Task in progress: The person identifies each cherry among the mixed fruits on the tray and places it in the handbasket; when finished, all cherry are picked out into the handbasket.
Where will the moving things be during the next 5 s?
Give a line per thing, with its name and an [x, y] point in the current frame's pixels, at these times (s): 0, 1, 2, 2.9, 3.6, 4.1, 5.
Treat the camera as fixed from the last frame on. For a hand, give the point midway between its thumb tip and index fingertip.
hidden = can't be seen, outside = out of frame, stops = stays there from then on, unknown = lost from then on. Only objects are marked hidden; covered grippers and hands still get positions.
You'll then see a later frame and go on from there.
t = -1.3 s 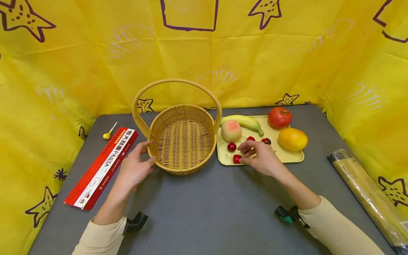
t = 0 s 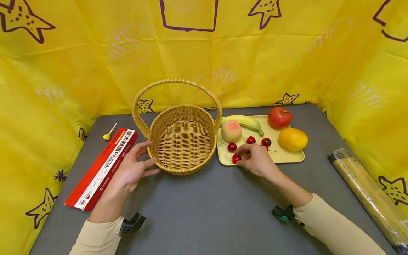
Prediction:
bright red cherry: [236, 159] [234, 153] [220, 152] [198, 138] [181, 132] [168, 133] [163, 135]
right hand: [234, 160] [231, 155] [218, 153] [196, 138] [179, 133] [166, 134] [162, 136]

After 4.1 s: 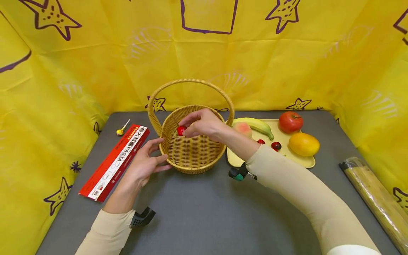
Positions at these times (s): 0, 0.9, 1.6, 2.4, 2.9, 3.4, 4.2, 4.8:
bright red cherry: [181, 130] [176, 133] [172, 138] [177, 143] [180, 148] stops
right hand: [179, 132] [174, 133] [169, 138] [174, 143] [174, 143] [174, 142] [181, 142] [193, 144]

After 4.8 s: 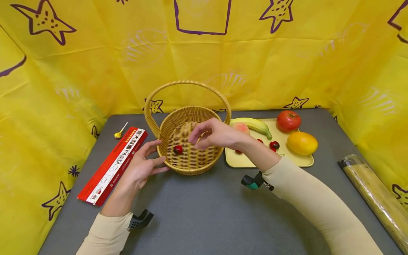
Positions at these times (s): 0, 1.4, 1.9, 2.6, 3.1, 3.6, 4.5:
right hand: [190, 146] [236, 139] [237, 141] [239, 145] [239, 149] [237, 152] [235, 157]

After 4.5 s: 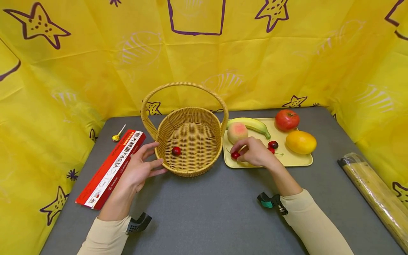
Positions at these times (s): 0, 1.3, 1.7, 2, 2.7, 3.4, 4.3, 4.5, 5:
red cherry: [235, 155] [235, 152] [235, 149] [227, 150] [205, 145] [190, 135] [178, 131] [176, 130] [173, 133]
right hand: [233, 157] [233, 154] [232, 151] [224, 152] [202, 148] [188, 138] [176, 132] [174, 132] [171, 134]

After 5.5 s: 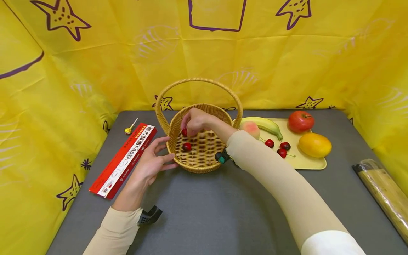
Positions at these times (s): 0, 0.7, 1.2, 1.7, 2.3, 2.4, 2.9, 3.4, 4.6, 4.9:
red cherry: [185, 132] [185, 137] [186, 141] stops
right hand: [183, 133] [183, 138] [182, 137] [181, 136] [183, 139] [184, 139] [193, 139] [209, 142] [259, 142] [263, 143]

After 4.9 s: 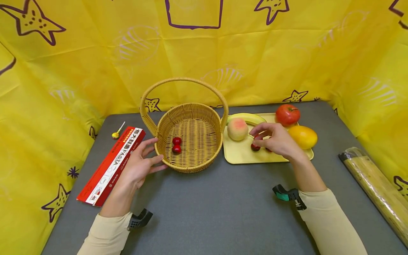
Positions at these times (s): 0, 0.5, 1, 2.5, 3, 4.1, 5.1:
dark red cherry: [255, 147] [255, 147] [253, 147] [250, 146] [248, 146] [242, 145] [214, 142]
right hand: [251, 139] [254, 143] [253, 148] [249, 149] [247, 148] [240, 149] [212, 145]

